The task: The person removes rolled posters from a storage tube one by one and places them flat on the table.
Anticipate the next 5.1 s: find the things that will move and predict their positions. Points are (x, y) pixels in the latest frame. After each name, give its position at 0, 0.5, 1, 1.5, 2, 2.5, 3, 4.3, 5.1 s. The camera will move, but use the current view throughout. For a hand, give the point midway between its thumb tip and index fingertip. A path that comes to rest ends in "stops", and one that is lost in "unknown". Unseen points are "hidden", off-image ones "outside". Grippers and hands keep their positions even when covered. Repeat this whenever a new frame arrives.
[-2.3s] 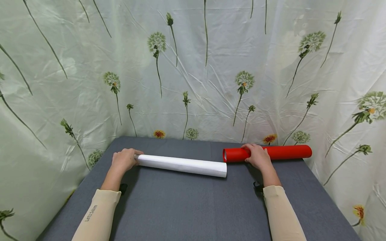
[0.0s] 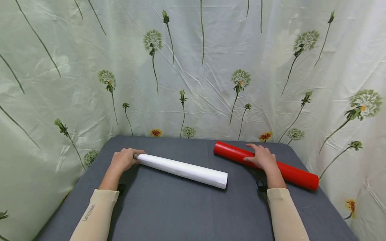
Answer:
red storage tube: (263, 164) (263, 164) (263, 164) (263, 164) (255, 160) (245, 155) (233, 150) (212, 146) (212, 144)
white-backed racing poster: (179, 169) (179, 169) (179, 169) (180, 168) (180, 169) (180, 168) (180, 168) (181, 168) (186, 162)
right hand: (245, 153) (266, 159) (280, 169) (280, 170) (271, 164) (259, 158) (246, 152) (227, 146) (226, 145)

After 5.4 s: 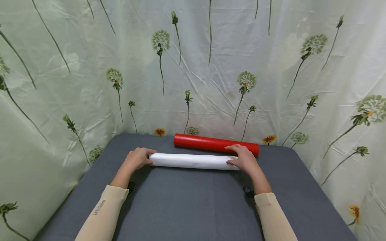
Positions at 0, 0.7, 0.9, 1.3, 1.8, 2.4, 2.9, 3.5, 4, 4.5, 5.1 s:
white-backed racing poster: (194, 161) (195, 162) (195, 162) (196, 162) (196, 162) (195, 167) (196, 173) (200, 178) (207, 181) (211, 183) (210, 182)
left hand: (152, 160) (157, 160) (158, 160) (164, 156) (179, 161) (181, 168) (186, 179) (197, 184) (209, 184) (214, 183) (214, 183)
right hand: (225, 155) (219, 164) (220, 165) (220, 165) (220, 165) (220, 165) (218, 163) (215, 163) (214, 162) (215, 162) (214, 170)

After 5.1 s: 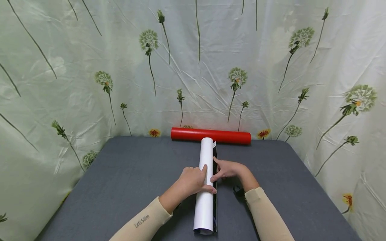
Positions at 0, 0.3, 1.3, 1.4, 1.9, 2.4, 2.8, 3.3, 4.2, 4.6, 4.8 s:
right hand: (209, 168) (211, 173) (216, 171) stops

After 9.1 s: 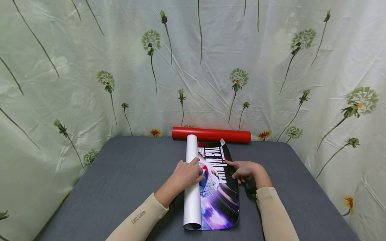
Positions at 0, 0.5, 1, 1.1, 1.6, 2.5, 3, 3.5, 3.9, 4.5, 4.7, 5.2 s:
left hand: (200, 178) (200, 178) (198, 178) (199, 178) (200, 178) (197, 177) (197, 178) (196, 175) (195, 176) (193, 175) stops
right hand: (227, 170) (228, 171) (228, 170) (228, 170) (228, 170) (230, 170) (231, 170) (233, 169) (234, 170) (235, 171) stops

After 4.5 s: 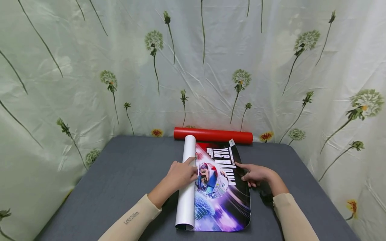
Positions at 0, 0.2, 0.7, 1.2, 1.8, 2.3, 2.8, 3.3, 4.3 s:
left hand: (194, 176) (195, 175) (192, 174) (192, 175) (190, 175) (189, 175) (188, 176) stops
right hand: (237, 172) (237, 172) (238, 173) (240, 173) (242, 174) (243, 174) (244, 174) (246, 174) (248, 174)

